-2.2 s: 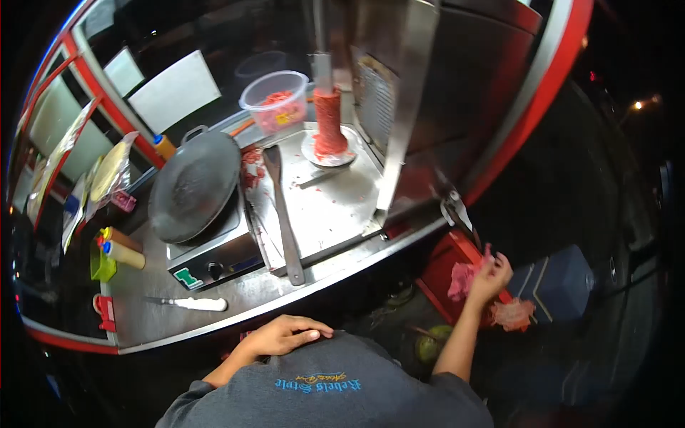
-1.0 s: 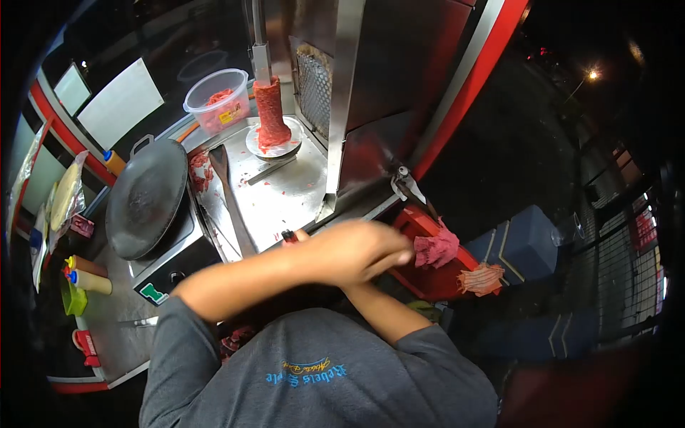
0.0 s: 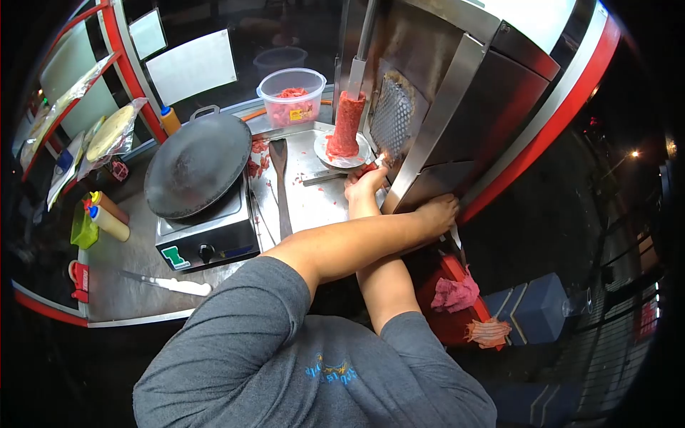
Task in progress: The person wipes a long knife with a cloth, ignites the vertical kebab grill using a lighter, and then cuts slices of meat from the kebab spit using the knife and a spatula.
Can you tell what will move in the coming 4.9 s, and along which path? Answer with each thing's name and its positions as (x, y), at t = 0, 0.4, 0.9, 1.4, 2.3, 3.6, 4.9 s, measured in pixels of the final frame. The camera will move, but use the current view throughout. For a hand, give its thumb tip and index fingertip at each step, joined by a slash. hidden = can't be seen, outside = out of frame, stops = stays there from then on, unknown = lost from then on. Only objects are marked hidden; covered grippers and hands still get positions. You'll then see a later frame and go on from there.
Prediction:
red lighter: (367, 169) (367, 165) (365, 166) (365, 165) (365, 164) (370, 237) (366, 247)
left hand: (444, 224)/(444, 214) (447, 222)/(449, 213) (458, 221)/(455, 218) (458, 220)/(455, 218) (459, 220)/(455, 219) (354, 351)/(369, 346) (345, 346)/(358, 311)
right hand: (383, 159)/(368, 169) (383, 157)/(366, 151) (381, 157)/(364, 153) (381, 157)/(364, 150) (381, 156)/(364, 153) (382, 239)/(372, 237) (420, 251)/(420, 240)

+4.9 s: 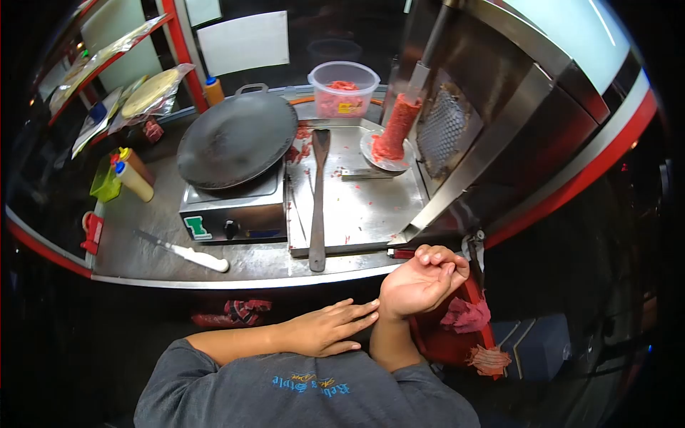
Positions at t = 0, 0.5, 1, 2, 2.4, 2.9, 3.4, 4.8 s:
left hand: (357, 348)/(378, 316) (293, 342)/(296, 326) (227, 343)/(223, 319) (199, 346)/(197, 320) (206, 354)/(217, 346) (227, 363)/(239, 361) (248, 375)/(257, 373) (265, 381)/(274, 379)
right hand: (453, 268)/(455, 257) (345, 272)/(348, 260) (247, 262)/(250, 250) (195, 256)/(194, 244) (201, 237)/(197, 218) (77, 364)/(71, 355) (104, 331)/(128, 341) (117, 327)/(131, 323)

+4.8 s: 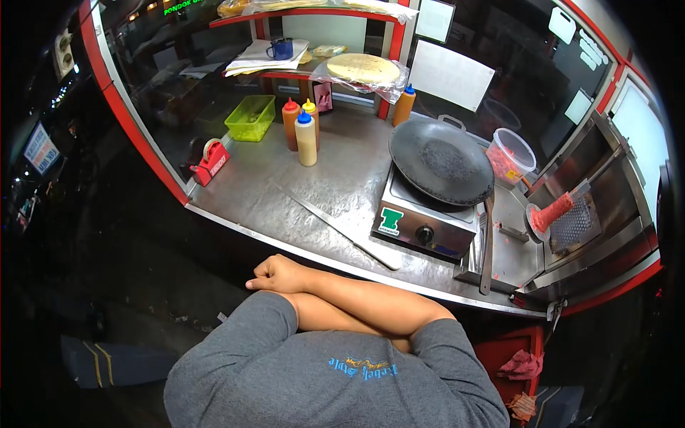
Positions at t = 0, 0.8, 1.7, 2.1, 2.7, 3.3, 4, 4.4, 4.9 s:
left hand: (418, 376)/(415, 376) (415, 381)/(413, 381) (415, 383)/(414, 383) (416, 383)/(416, 383) (412, 373)/(415, 372) (405, 364)/(410, 363) (352, 311)/(362, 309) (352, 313)/(362, 313) (341, 301)/(348, 303)
right hand: (249, 284)/(272, 286) (256, 289)/(276, 296) (258, 289)/(269, 301) (262, 289)/(275, 302) (255, 292)/(263, 300) (252, 295)/(247, 301) (388, 269)/(386, 264) (382, 268)/(383, 250) (374, 275)/(377, 261)

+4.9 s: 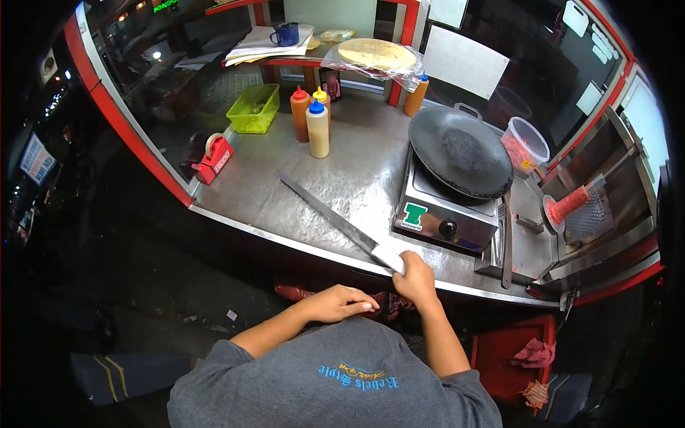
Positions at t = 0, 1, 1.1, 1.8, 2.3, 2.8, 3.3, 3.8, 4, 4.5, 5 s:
long white-handled knife: (345, 226) (319, 226) (320, 224) (324, 223) (352, 207) (354, 198) (333, 208) (320, 218) (319, 221) (321, 233) (324, 236)
left hand: (369, 305)/(375, 305) (277, 226)/(300, 199) (295, 231)/(302, 198) (335, 244)/(309, 202) (327, 238)/(325, 229) (284, 277)/(298, 258) (270, 188)/(257, 146) (270, 157)/(246, 130) (266, 163)/(246, 138) (260, 175)/(250, 158) (260, 182)/(250, 167)
right hand: (398, 274)/(401, 258) (373, 299)/(380, 279) (372, 300)/(379, 282) (375, 303)/(383, 289) (382, 299)/(392, 286) (384, 299)/(395, 285) (380, 303)/(387, 290) (378, 307)/(385, 293) (377, 308)/(384, 294) (375, 310)/(382, 297) (382, 303)/(389, 293)

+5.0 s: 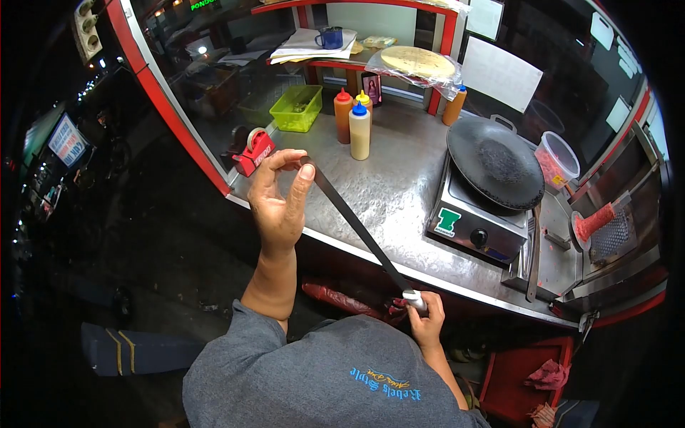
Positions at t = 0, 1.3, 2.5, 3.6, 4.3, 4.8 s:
long white-handled knife: (361, 232) (367, 232) (562, 249) (588, 244) (575, 268) (584, 258)
long dark wooden spatula: (535, 255) (535, 255) (535, 255) (549, 262) (553, 262) (558, 261)
left hand: (309, 168)/(299, 155) (318, 167)/(311, 153) (515, 292)/(512, 291) (527, 313)/(528, 282) (533, 313)/(530, 287) (542, 314)/(539, 284)
right hand: (409, 305)/(417, 296) (412, 301)/(421, 293) (517, 322)/(533, 312) (557, 301)/(572, 289) (539, 323)/(552, 314) (550, 317)/(563, 306)

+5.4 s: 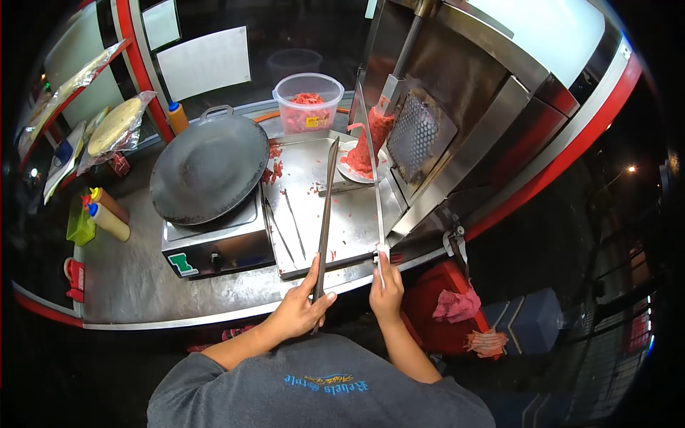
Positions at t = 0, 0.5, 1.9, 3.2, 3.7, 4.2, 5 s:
long white-handled knife: (377, 184) (375, 208) (375, 193) (381, 194) (375, 184) (369, 194) (383, 190)
long dark wooden spatula: (325, 219) (329, 216) (311, 230) (323, 224) (328, 219) (332, 211) (319, 230)
left hand: (333, 297)/(315, 258) (343, 282)/(320, 241) (299, 308)/(293, 269) (324, 305)/(310, 261) (334, 295)/(317, 251) (344, 272)/(324, 232) (317, 319)/(304, 274)
right hand: (377, 273)/(382, 254) (379, 291)/(384, 271) (376, 286)/(381, 265) (376, 285)/(381, 267) (378, 276)/(382, 257) (381, 279)/(383, 254) (376, 286)/(381, 267)

